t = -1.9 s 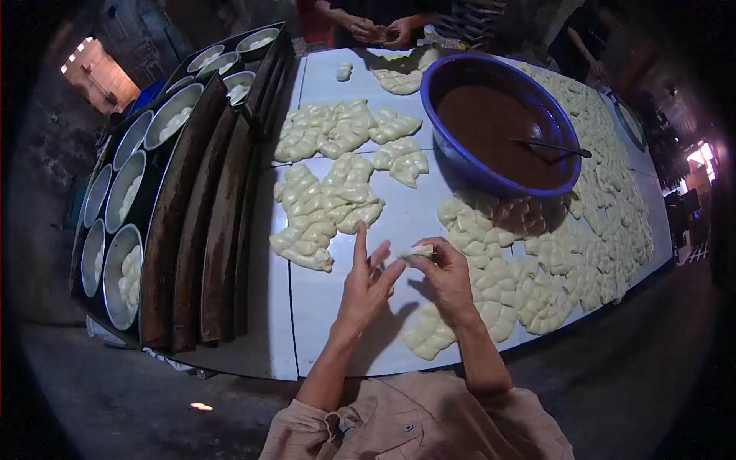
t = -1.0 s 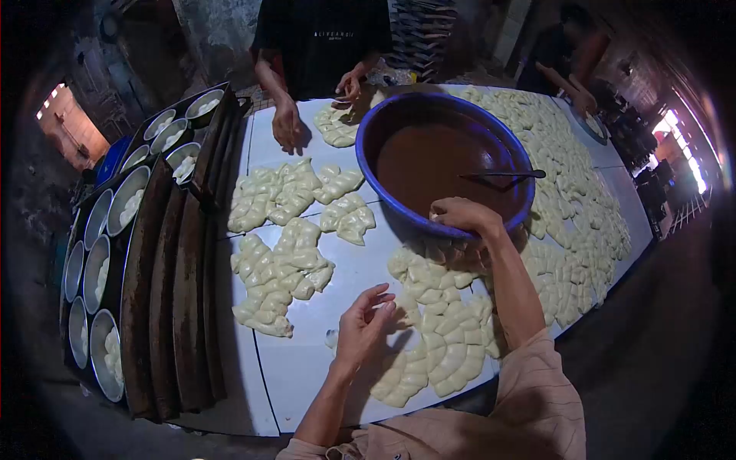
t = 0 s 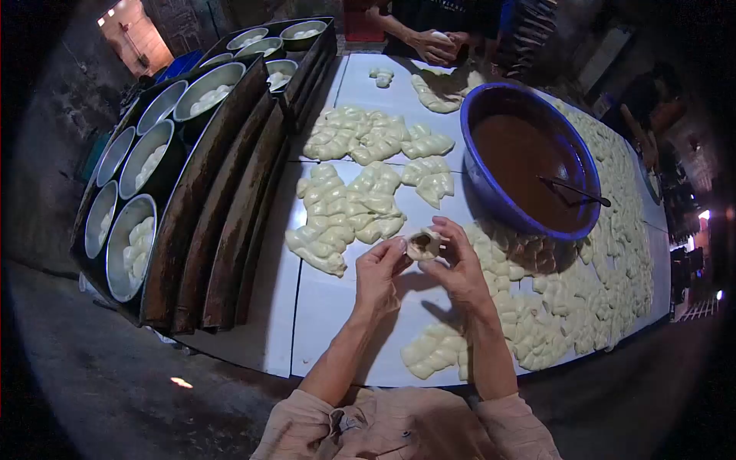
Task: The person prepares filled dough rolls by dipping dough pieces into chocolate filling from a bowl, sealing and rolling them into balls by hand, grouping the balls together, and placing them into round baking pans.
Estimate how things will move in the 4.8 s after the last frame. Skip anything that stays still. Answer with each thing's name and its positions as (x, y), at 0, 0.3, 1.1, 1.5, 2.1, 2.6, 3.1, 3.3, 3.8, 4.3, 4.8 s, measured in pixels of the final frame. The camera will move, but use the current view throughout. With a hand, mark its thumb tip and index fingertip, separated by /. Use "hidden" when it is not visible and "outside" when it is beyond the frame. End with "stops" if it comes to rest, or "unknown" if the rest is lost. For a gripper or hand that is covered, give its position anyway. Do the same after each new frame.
dough piece with chocolate filling: (423, 245) (395, 244) (387, 273) (406, 288) stops
dough piece with chocolate filling: hidden hidden hidden hidden (460, 282) (472, 269) (458, 287) (441, 311) (323, 335) (344, 325) (391, 300)
left hand: (401, 242)/(408, 239) (396, 251)/(390, 238) (393, 272)/(396, 266) (391, 296)/(373, 259) (363, 299)/(341, 259) (469, 285)/(459, 255) (452, 297)/(438, 293) (433, 308)/(423, 305) (313, 347)/(297, 335) (335, 335)/(335, 323) (352, 353)/(323, 303)
right hand: (423, 261)/(431, 229) (400, 257)/(399, 245) (397, 265)/(402, 258) (413, 291)/(414, 282) (474, 274)/(475, 268) (484, 272)/(483, 255) (455, 310)/(470, 293) (446, 327)/(456, 313) (341, 344)/(336, 335) (337, 328)/(339, 318) (405, 309)/(394, 284)

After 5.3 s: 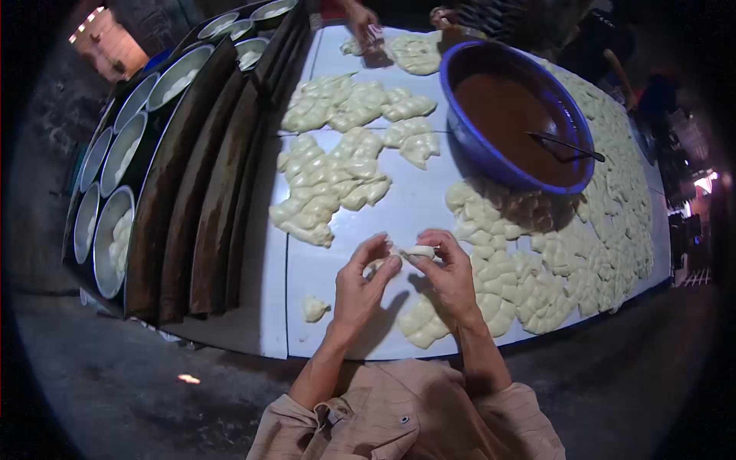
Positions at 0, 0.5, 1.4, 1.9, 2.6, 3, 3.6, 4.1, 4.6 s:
dough piece with chocolate filling: (416, 252) (473, 229) (479, 197) (379, 234) (372, 279) (369, 310) (364, 267) (359, 274) hidden
dough piece with chocolate filling: (314, 308) (314, 308) (314, 308) (314, 308) (314, 308) (314, 308) (314, 308) (312, 303) (334, 299)
left hand: (395, 260)/(384, 238) (497, 251)/(465, 198) (451, 203)/(464, 201) (377, 241)/(371, 228) (365, 275)/(375, 265) (359, 298)/(373, 296) (371, 273)/(352, 240) (313, 307)/(307, 298) (331, 303)/(324, 285)
right hand: (414, 258)/(417, 248) (492, 215)/(485, 209) (488, 169)/(482, 170) (385, 253)/(385, 235) (374, 276)/(379, 266) (375, 320)/(380, 301) (374, 284)/(380, 275) (334, 312)/(338, 302) (327, 307)/(333, 293)

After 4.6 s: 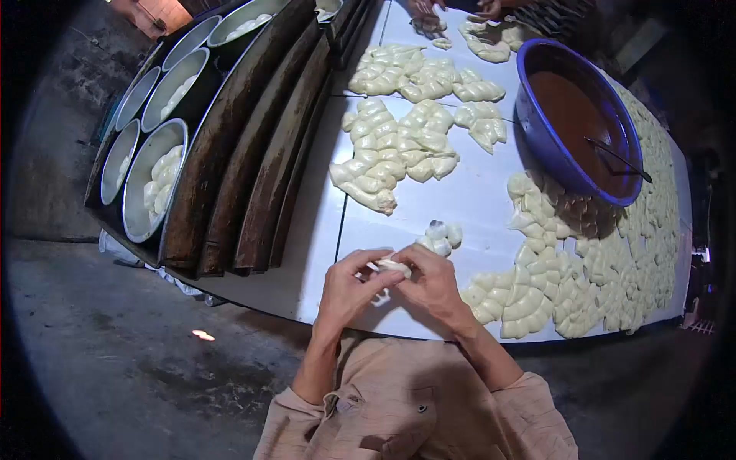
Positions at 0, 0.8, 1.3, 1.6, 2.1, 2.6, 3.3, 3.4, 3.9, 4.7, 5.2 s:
dough piece with chocolate filling: (391, 269) (400, 264) (426, 324) (476, 235) (493, 236) (590, 170) (573, 174) (533, 199) (471, 201) (467, 243) (450, 276)
small dough scrap: hidden hidden (353, 250) (378, 272) stops
left hand: (394, 272)/(385, 253) (391, 263)/(390, 258) (367, 253)/(365, 248) (387, 279)/(368, 242) (523, 270)/(504, 193) (551, 248)/(541, 199) (542, 201)/(544, 201) (521, 191)/(532, 196) (474, 208)/(467, 194) (470, 236)/(478, 226) (415, 256)/(415, 245)
right hand: (389, 276)/(396, 262) (406, 265)/(406, 261) (425, 334)/(416, 330) (473, 245)/(468, 228) (495, 245)/(502, 225) (610, 160)/(605, 158) (585, 150)/(580, 151) (557, 174)/(552, 171) (479, 221)/(482, 202) (477, 229)/(486, 229) (459, 277)/(468, 264)

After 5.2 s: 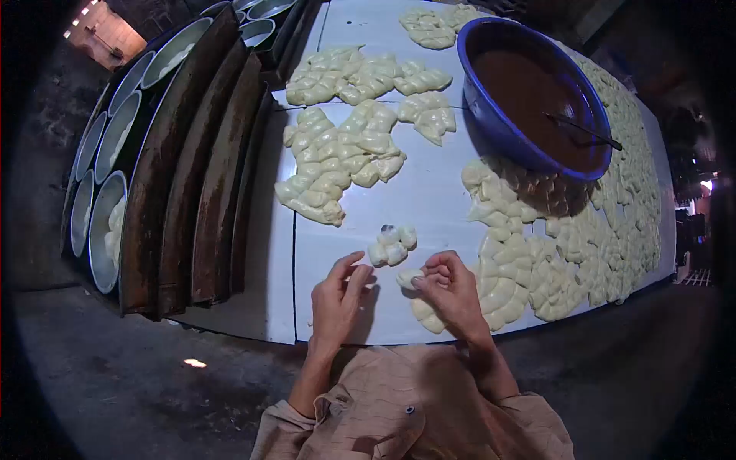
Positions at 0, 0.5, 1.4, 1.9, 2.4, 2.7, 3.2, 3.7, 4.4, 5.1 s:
dough piece with chocolate filling: (409, 279) (397, 267) (392, 268) (392, 268) (392, 268) (392, 268) (392, 268) (392, 268) hidden hidden
dough piece with chocolate filling: hidden hidden (484, 249) (483, 268) (478, 262) (511, 262) (495, 238) (538, 224) (544, 126) (453, 206)
left hand: (364, 268)/(364, 256) (398, 273)/(389, 256) (448, 297)/(440, 281) (477, 279)/(467, 274) (473, 279)/(462, 284) (469, 278)/(466, 277) (488, 245)/(481, 231) (555, 251)/(534, 177) (497, 216)/(492, 204) (424, 204)/(429, 202)
right hand: (414, 282)/(423, 266) (492, 239)/(492, 240) (487, 253)/(473, 235) (480, 284)/(482, 262) (479, 276)/(478, 261) (512, 267)/(510, 252) (500, 238)/(493, 224) (546, 222)/(541, 206) (543, 126)/(540, 132) (461, 225)/(462, 188)

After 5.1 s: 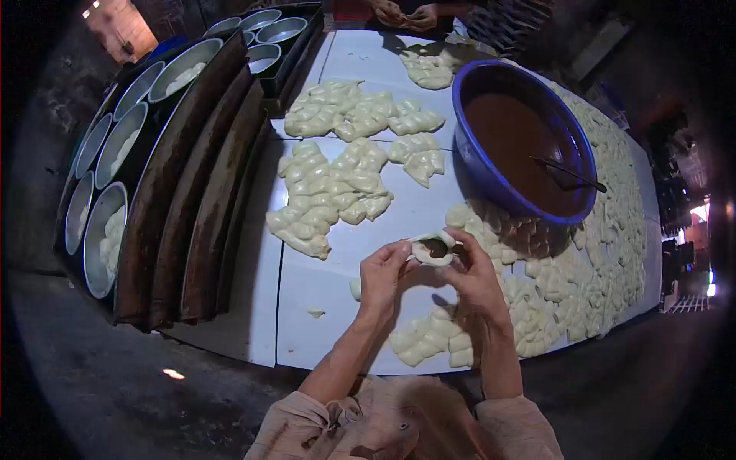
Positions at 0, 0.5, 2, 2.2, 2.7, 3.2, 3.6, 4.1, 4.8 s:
dough piece with chocolate filling: (434, 248) (436, 262) (394, 291) hidden hidden hidden hidden hidden hidden
cluster of filled dough balls: (357, 289) (357, 289) (357, 289) (377, 286) (378, 285) (310, 294) (64, 141) (110, 146) hidden
left hand: (407, 246)/(412, 243) (428, 264)/(430, 254) (356, 319)/(336, 274) (374, 317)/(351, 270) (378, 303)/(360, 264) (300, 350)/(252, 267) unknown
right hand: (440, 267)/(444, 233) (432, 275)/(430, 267) (397, 294)/(403, 277) (390, 290)/(401, 273) (385, 283)/(382, 265) (313, 301)/(300, 265) (43, 143)/(58, 120) (100, 135)/(103, 129) (420, 221)/(426, 218)

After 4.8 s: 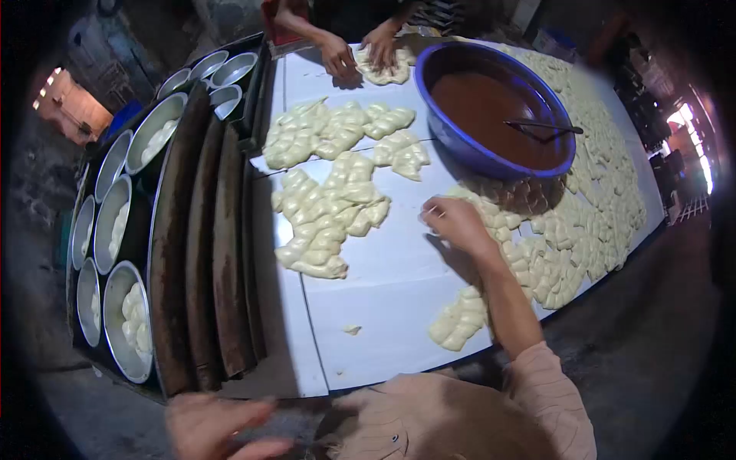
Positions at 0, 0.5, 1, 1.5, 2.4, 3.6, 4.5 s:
dough piece: hidden (462, 198) (466, 194) (449, 231) (392, 312) (397, 279) (451, 242)
left hand: outside/(267, 402) (415, 307)/(404, 287) (465, 206)/(447, 186) (444, 250)/(434, 245) (406, 317)/(379, 272) (388, 291)/(385, 281) (436, 254)/(412, 228)
right hand: (425, 215)/(428, 210) (468, 176)/(467, 178) (503, 233)/(501, 231) (442, 231)/(432, 231) (390, 303)/(384, 302) (390, 285)/(390, 279) (445, 250)/(450, 238)

